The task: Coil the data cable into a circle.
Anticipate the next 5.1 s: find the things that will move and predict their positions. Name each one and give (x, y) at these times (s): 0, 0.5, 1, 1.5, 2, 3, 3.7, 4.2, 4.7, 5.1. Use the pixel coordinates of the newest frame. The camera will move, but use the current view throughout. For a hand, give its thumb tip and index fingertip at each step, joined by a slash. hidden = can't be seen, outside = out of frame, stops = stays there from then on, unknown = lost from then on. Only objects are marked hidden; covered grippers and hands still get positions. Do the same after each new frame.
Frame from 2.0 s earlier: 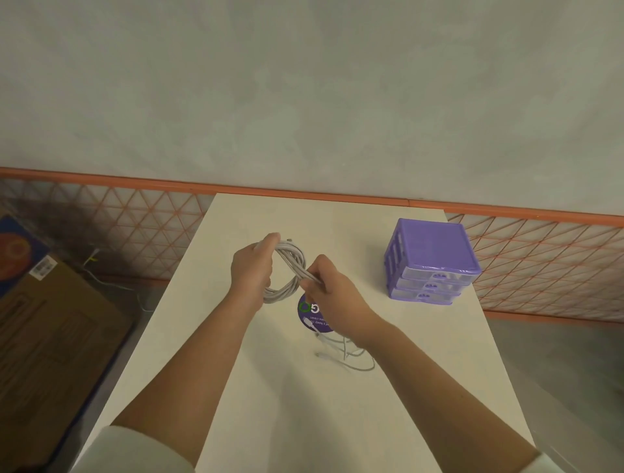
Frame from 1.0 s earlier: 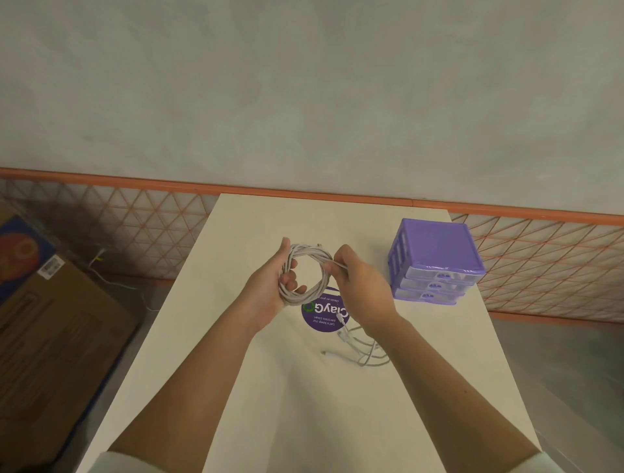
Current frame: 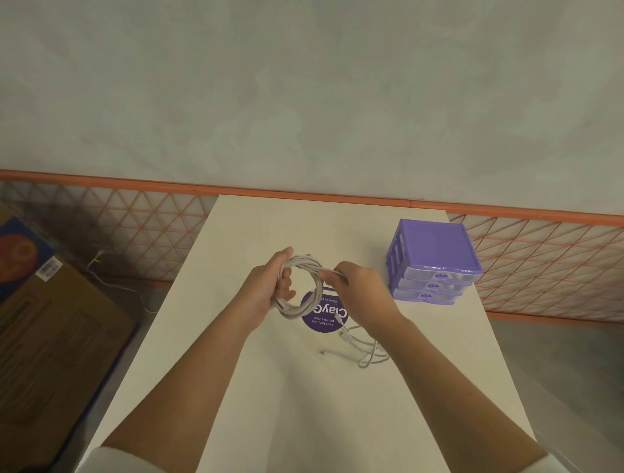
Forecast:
white data cable bundle: (298, 286) (323, 318) (321, 303) (296, 294) (264, 253) (303, 291) (305, 294) (302, 287) (312, 294) (307, 298)
left hand: (295, 251)/(288, 277) (322, 284)/(312, 297) (337, 284)/(327, 292) (300, 266)/(278, 284) (231, 223)/(241, 258) (285, 257)/(284, 293) (286, 261)/(283, 297) (278, 250)/(278, 289) (296, 260)/(312, 292) (291, 260)/(294, 294)
right hand: (321, 271)/(334, 281) (321, 247)/(337, 288) (314, 245)/(341, 271) (327, 260)/(330, 266) (340, 287)/(357, 302) (330, 283)/(329, 298) (334, 313)/(337, 307) (337, 309)/(334, 299) (318, 303)/(301, 295) (322, 284)/(303, 292)

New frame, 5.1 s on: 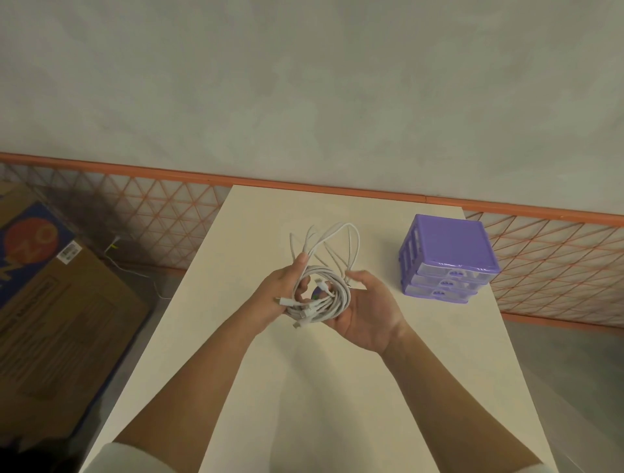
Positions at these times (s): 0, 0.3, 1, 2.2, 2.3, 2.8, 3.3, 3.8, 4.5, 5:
white data cable bundle: (320, 290) (315, 287) (283, 254) (266, 221) (279, 223) (291, 240) (294, 239) (295, 255) (290, 259) (309, 270)
left hand: (306, 251)/(308, 285) (308, 249)/(301, 281) (279, 223)/(268, 247) (247, 191)/(254, 219) (259, 193)/(263, 226) (289, 213)/(280, 240) (278, 203)/(280, 236) (279, 220)/(274, 247) (280, 218)/(281, 249) (296, 232)/(309, 262)
right hand: (336, 277)/(316, 283) (307, 306)/(315, 297) (303, 299)/(301, 324) (306, 288)/(310, 308) (304, 285)/(298, 285) (309, 248)/(313, 271) (315, 259)/(315, 265) (324, 276)/(328, 281) (320, 272)/(328, 283) (318, 257)/(330, 265)

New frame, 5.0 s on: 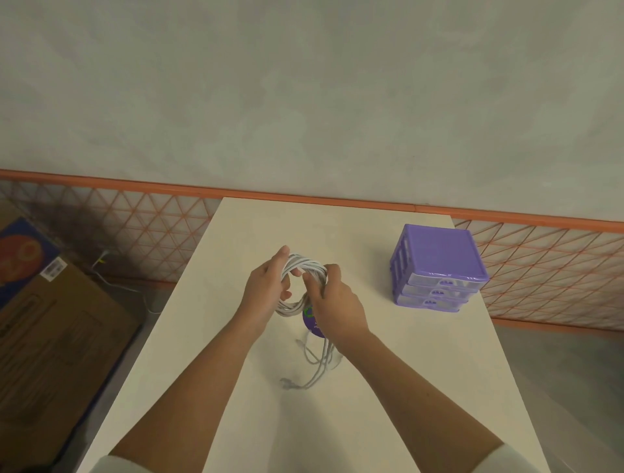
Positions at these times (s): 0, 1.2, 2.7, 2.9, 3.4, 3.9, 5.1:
white data cable bundle: (298, 285) (290, 297) (308, 305) (316, 304) (317, 311) (323, 310) (322, 298)
left hand: (284, 246)/(298, 276) (276, 265)/(298, 293) (304, 274)/(300, 293) (311, 275)/(306, 296) (314, 280)/(313, 300) (320, 281)/(321, 300) (314, 272)/(317, 282)
right hand: (307, 271)/(319, 278) (316, 281)/(315, 294) (352, 288)/(356, 293) (350, 309)/(348, 308) (355, 305)/(353, 308) (354, 286)/(344, 286) (319, 314)/(321, 305)

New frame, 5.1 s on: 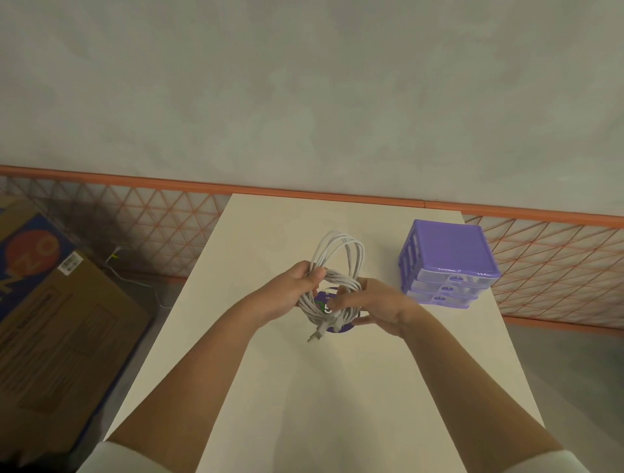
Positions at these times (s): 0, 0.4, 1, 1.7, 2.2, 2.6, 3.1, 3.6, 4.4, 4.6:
white data cable bundle: (331, 292) (321, 276) (302, 271) (303, 269) (284, 254) (300, 266) (300, 270) (298, 276) (301, 286) (306, 298)
left hand: (323, 266)/(326, 276) (317, 257)/(315, 255) (294, 253)/(291, 253) (296, 237)/(291, 257) (269, 219)/(261, 236) (268, 231)/(280, 255) (283, 232)/(281, 259) (292, 245)/(295, 259) (302, 252)/(292, 265) (301, 267)/(312, 279)
right hand: (327, 308)/(329, 299) (318, 290)/(318, 317) (309, 293)/(305, 317) (320, 299)/(326, 310) (309, 296)/(312, 316) (325, 293)/(322, 283) (320, 271)/(329, 275) (328, 274)/(331, 301) (330, 275)/(320, 280) (331, 276)/(324, 285)

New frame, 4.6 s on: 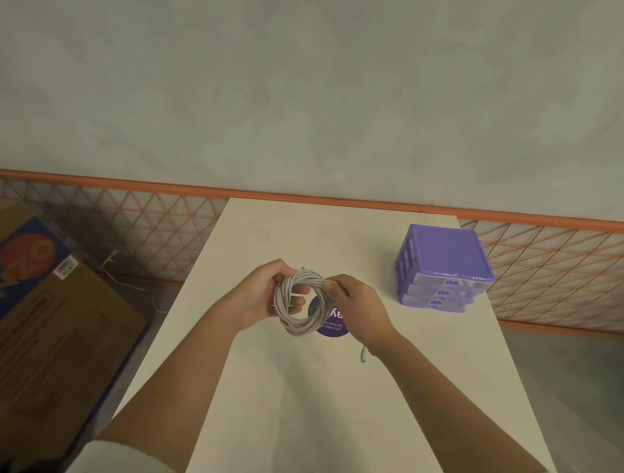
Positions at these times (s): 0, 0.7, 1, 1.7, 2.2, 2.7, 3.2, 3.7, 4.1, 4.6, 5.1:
white data cable bundle: (302, 302) (322, 315) (324, 332) (312, 313) (317, 312) (314, 307) (322, 296) (320, 298) (321, 296) (321, 295) (309, 302)
left hand: (298, 271)/(308, 283) (309, 286)/(329, 302) (322, 308)/(313, 311) (319, 284)/(313, 304) (316, 291)/(314, 307) (311, 284)/(314, 296) (314, 272)/(323, 288) (312, 277)/(320, 288) (315, 276)/(324, 279) (321, 285)/(323, 279) (296, 258)/(303, 300)
right hand: (328, 280)/(321, 289) (335, 256)/(357, 286) (316, 265)/(339, 289) (334, 271)/(330, 269) (340, 285)/(343, 281) (336, 289)/(331, 289) (337, 291)/(321, 293) (326, 300)/(315, 303) (322, 291)/(316, 301) (327, 297)/(341, 296) (316, 298)/(336, 289)

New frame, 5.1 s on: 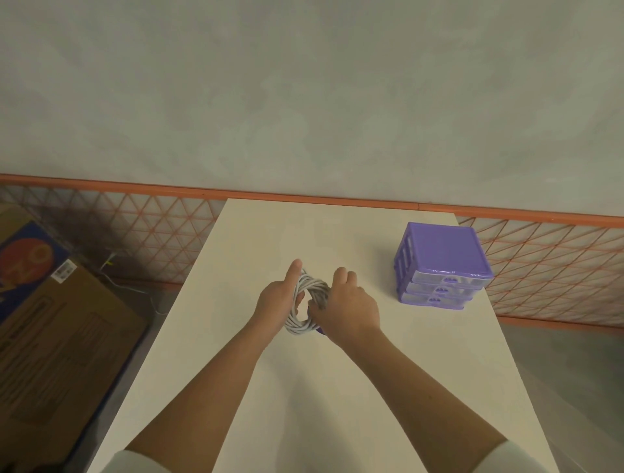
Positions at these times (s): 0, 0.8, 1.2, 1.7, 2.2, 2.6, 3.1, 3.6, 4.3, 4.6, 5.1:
white data cable bundle: (308, 302) (304, 298) (300, 292) (296, 300) (306, 301) (308, 305) (305, 316) (300, 314) (302, 313) (316, 327) (360, 363)
left hand: (295, 258)/(302, 300) (291, 257)/(295, 291) (292, 248)/(294, 285) (281, 268)/(285, 288) (288, 271)/(291, 293) (300, 272)/(295, 300) (294, 267)/(300, 305) (295, 266)/(294, 305) (290, 269)/(294, 302) (302, 292)/(314, 308) (343, 330)/(343, 354)
right hand: (315, 298)/(335, 288) (329, 315)/(325, 311) (327, 304)/(331, 317) (313, 323)/(306, 303) (310, 300)/(320, 300) (321, 294)/(328, 296) (301, 295)/(294, 292) (307, 297)/(301, 299) (303, 318)/(305, 304) (322, 340)/(321, 332) (373, 374)/(367, 361)

